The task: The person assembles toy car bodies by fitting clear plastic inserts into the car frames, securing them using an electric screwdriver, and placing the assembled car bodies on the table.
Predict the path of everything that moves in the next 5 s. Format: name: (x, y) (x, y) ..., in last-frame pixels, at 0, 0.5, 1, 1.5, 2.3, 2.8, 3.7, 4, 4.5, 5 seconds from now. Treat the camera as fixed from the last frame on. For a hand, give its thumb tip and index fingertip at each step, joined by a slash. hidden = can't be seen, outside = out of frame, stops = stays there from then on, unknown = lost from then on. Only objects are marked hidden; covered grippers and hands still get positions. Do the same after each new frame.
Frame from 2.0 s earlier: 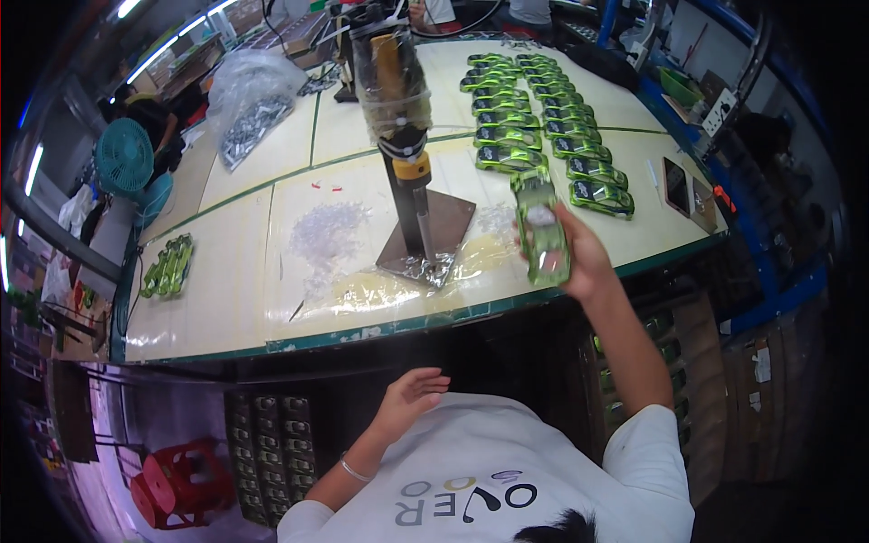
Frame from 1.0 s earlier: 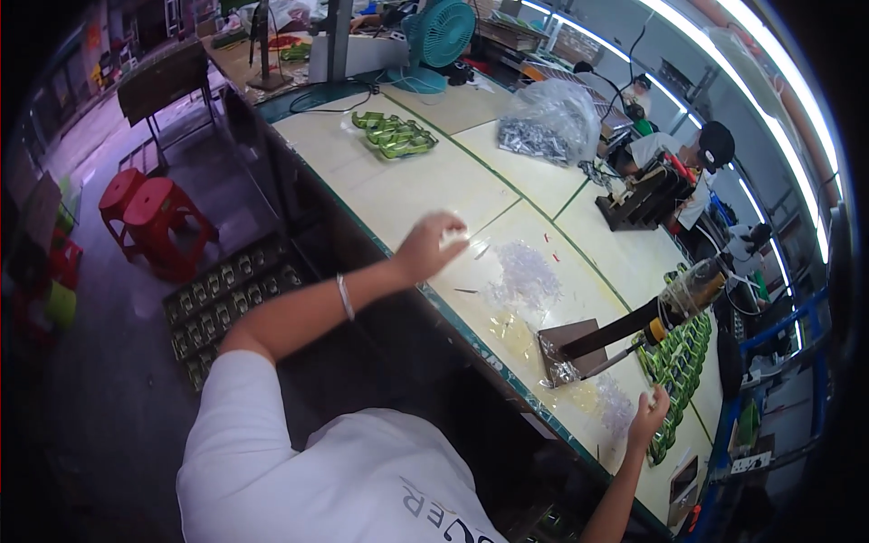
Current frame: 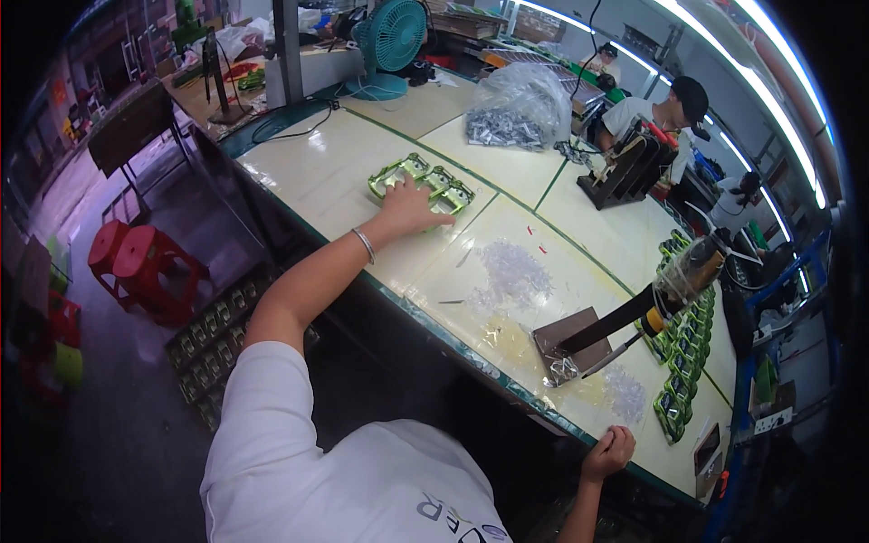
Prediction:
green toy car body: (451, 200) (443, 219) (478, 438) (470, 446) (470, 449) (490, 445) (537, 432) (532, 439) (525, 430) (475, 461)
left hand: (450, 223)/(422, 191) (423, 231)/(421, 242) (472, 336)/(468, 338) (470, 247)/(467, 246) (460, 231)/(463, 227) (462, 232)/(463, 229) (506, 441)/(529, 424) (504, 441)/(530, 427) (503, 437)/(527, 413) (469, 414)/(481, 425)
right hand: (612, 435)/(614, 429) (578, 435)/(582, 435) (482, 436)/(476, 413) (469, 443)/(469, 422) (471, 446)/(470, 426) unknown

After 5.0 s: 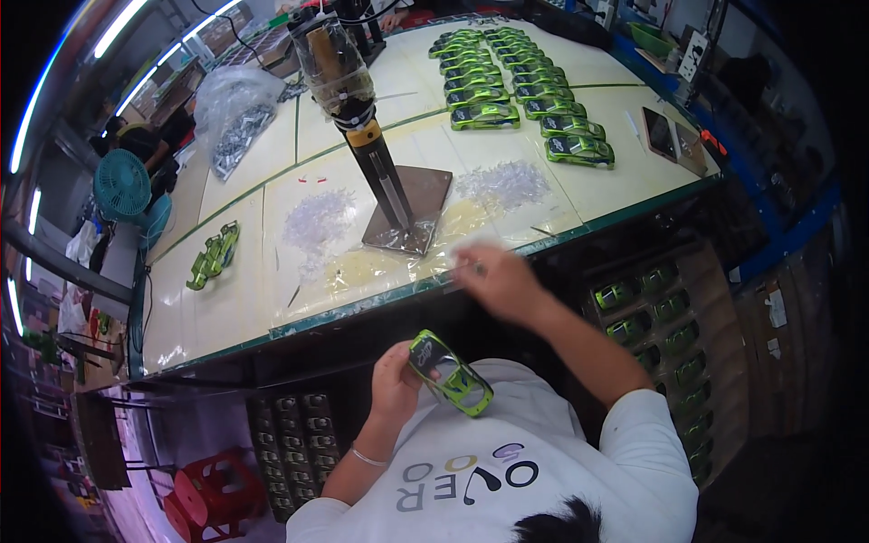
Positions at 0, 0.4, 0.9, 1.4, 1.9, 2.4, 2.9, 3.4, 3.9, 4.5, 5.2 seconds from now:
green toy car body: (449, 373) (452, 386) (461, 381) (455, 384) (422, 385) (427, 386) (434, 387) (423, 363) (433, 385) (433, 272) (433, 267)
left hand: (401, 348)/(422, 343) (404, 362)/(423, 357) (417, 353)/(436, 349) (418, 358)/(437, 357) (384, 362)/(401, 356) (432, 370)/(445, 361) (444, 377)/(456, 367) (425, 356)/(436, 340) (453, 393)/(450, 323) (441, 280)/(425, 235) (441, 266)/(427, 226)
right hand: (457, 272)/(461, 261) (485, 166)/(482, 166) (493, 229)/(498, 231) (497, 227)/(500, 224) (504, 242)/(510, 244) (471, 350)/(469, 348) (479, 357)/(478, 348) (448, 390)/(436, 350) (468, 407)/(462, 323) (471, 223)/(421, 237) (479, 217)/(428, 226)

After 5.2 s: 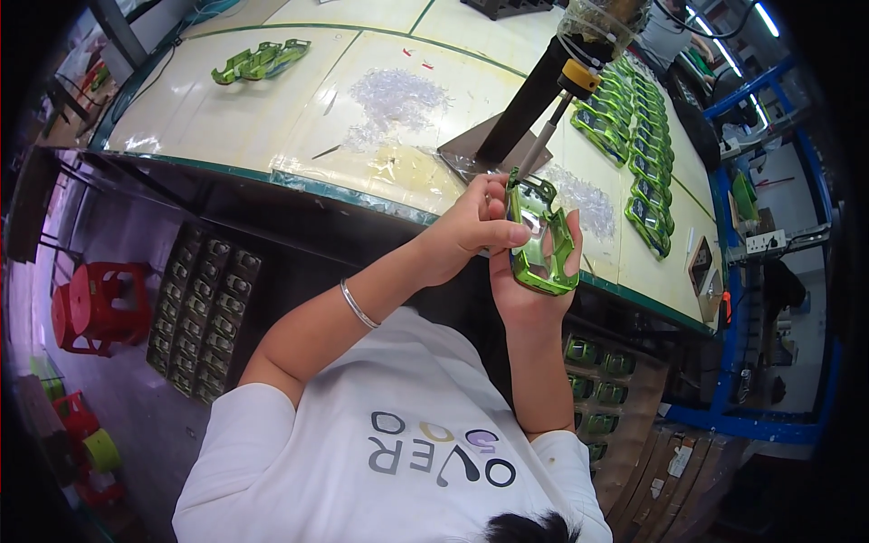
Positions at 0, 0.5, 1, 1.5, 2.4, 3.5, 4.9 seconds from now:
green toy car body: (539, 233) (539, 234) (537, 227) (547, 227) (589, 258) (593, 150) (593, 150)
green toy car body: (278, 60) (278, 60) (278, 60) (278, 60) (278, 60) (272, 58) (456, 294)
left hand: (526, 233)/(512, 182) (534, 246)/(504, 188) (520, 287)/(488, 177) (525, 302)/(493, 178) (517, 336)/(524, 297) (298, 57)/(285, 40) (390, 175)/(391, 187)
right hand: (574, 215)/(529, 186) (579, 220)/(526, 200) (569, 205)/(521, 201) (573, 201)/(519, 193) (618, 251)/(583, 234) (556, 273)/(556, 261) (457, 315)/(442, 260)

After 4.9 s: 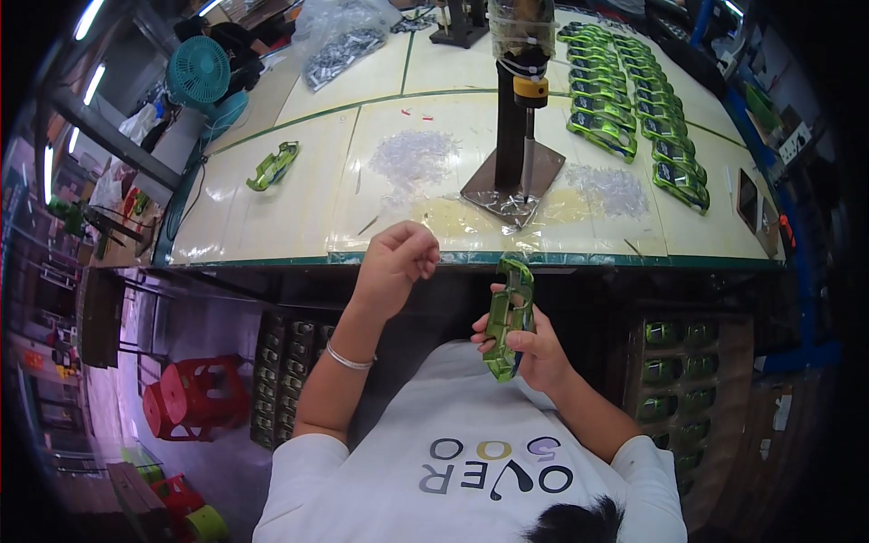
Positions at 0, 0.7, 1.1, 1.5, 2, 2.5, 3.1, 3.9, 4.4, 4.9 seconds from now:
green toy car body: (509, 316) (521, 299) (525, 304) (528, 297) (512, 312) (511, 329) (503, 339) (519, 331) stops
left hand: (424, 231)/(428, 240) (483, 317)/(494, 292) (486, 322)/(497, 300) (495, 325)/(512, 296) (462, 287)/(488, 289) (462, 297)/(485, 305) (458, 304)/(484, 313) (495, 307)/(516, 306) (509, 317)/(522, 310) (516, 319)/(525, 312)
right hand: (514, 335)/(494, 290) (507, 341)/(527, 268) (514, 337)/(532, 270) (512, 336)/(533, 271) (519, 319)/(533, 275) (602, 215)/(608, 219) (629, 206)/(624, 197) (564, 282)/(554, 275) (546, 305)/(541, 299) (549, 308)/(545, 302)

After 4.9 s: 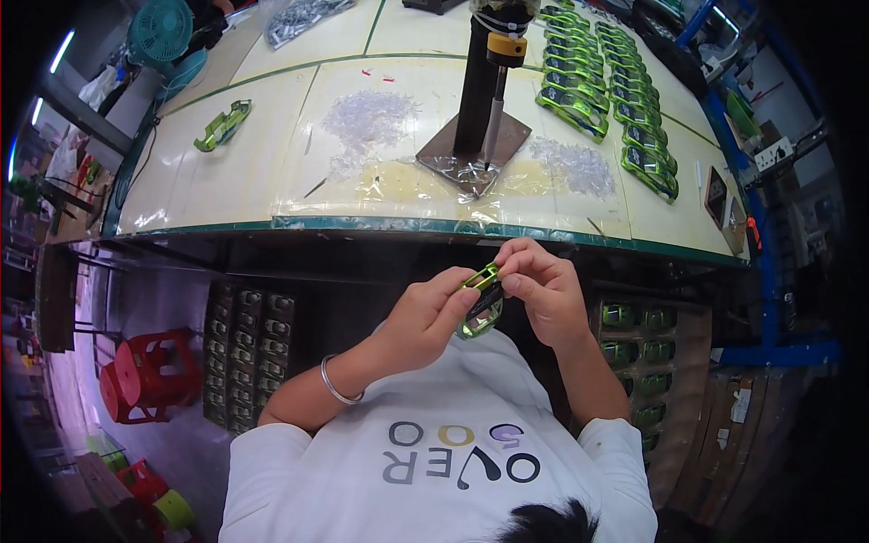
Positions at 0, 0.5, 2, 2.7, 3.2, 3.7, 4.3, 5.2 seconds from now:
green toy car body: (479, 301) (479, 303) (465, 322) (468, 290) (498, 259) (510, 219) stops
left hand: (471, 293)/(481, 285) (475, 300)/(482, 290) (463, 306)/(471, 302) (460, 309)/(458, 246) (486, 289)/(475, 208) (495, 235)/(482, 171) (499, 209)/(487, 174) (493, 244)/(458, 184)
right hand: (507, 282)/(503, 276) (512, 282)/(509, 281) (490, 298)/(477, 288) (457, 324)/(456, 296) (520, 228)/(491, 205) (538, 185)/(484, 171) (549, 184)/(496, 178) (523, 189)/(486, 190)

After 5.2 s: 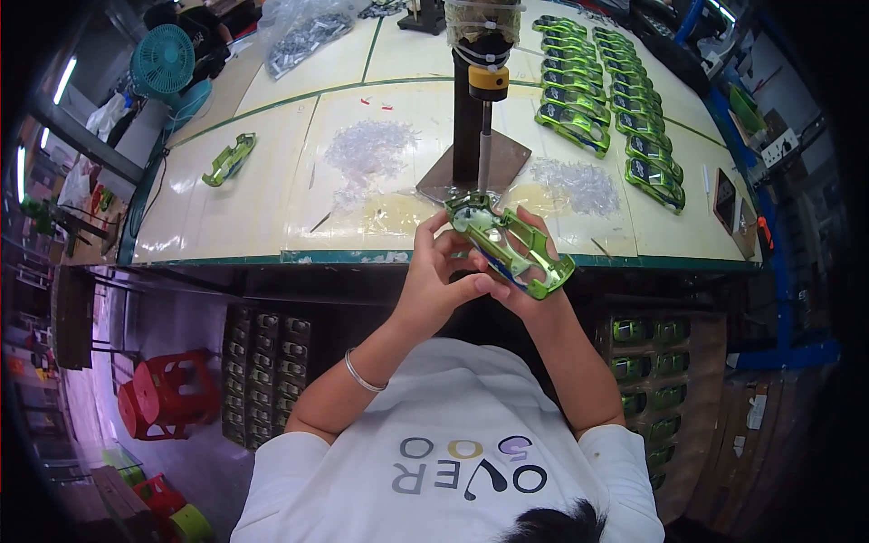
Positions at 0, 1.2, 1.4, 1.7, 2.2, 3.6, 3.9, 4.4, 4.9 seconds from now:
green toy car body: (509, 244) (444, 332) (442, 332) (449, 329) (474, 318) (527, 231) (528, 230) (601, 189) (575, 131)
left hand: (490, 276)/(457, 214) (415, 351)/(451, 279) (417, 352)/(452, 283) (434, 354)/(456, 283) (451, 287)/(463, 266) (509, 318)/(454, 204) (509, 316)/(451, 206) (588, 457)/(596, 422) outside
right hand: (522, 216)/(485, 219) (454, 364)/(465, 296) (453, 367)/(461, 299) (444, 367)/(450, 311) (481, 307)/(474, 259) (541, 197)/(487, 210) (538, 193)/(490, 211) (619, 171)/(586, 164) (567, 138)/(562, 114)

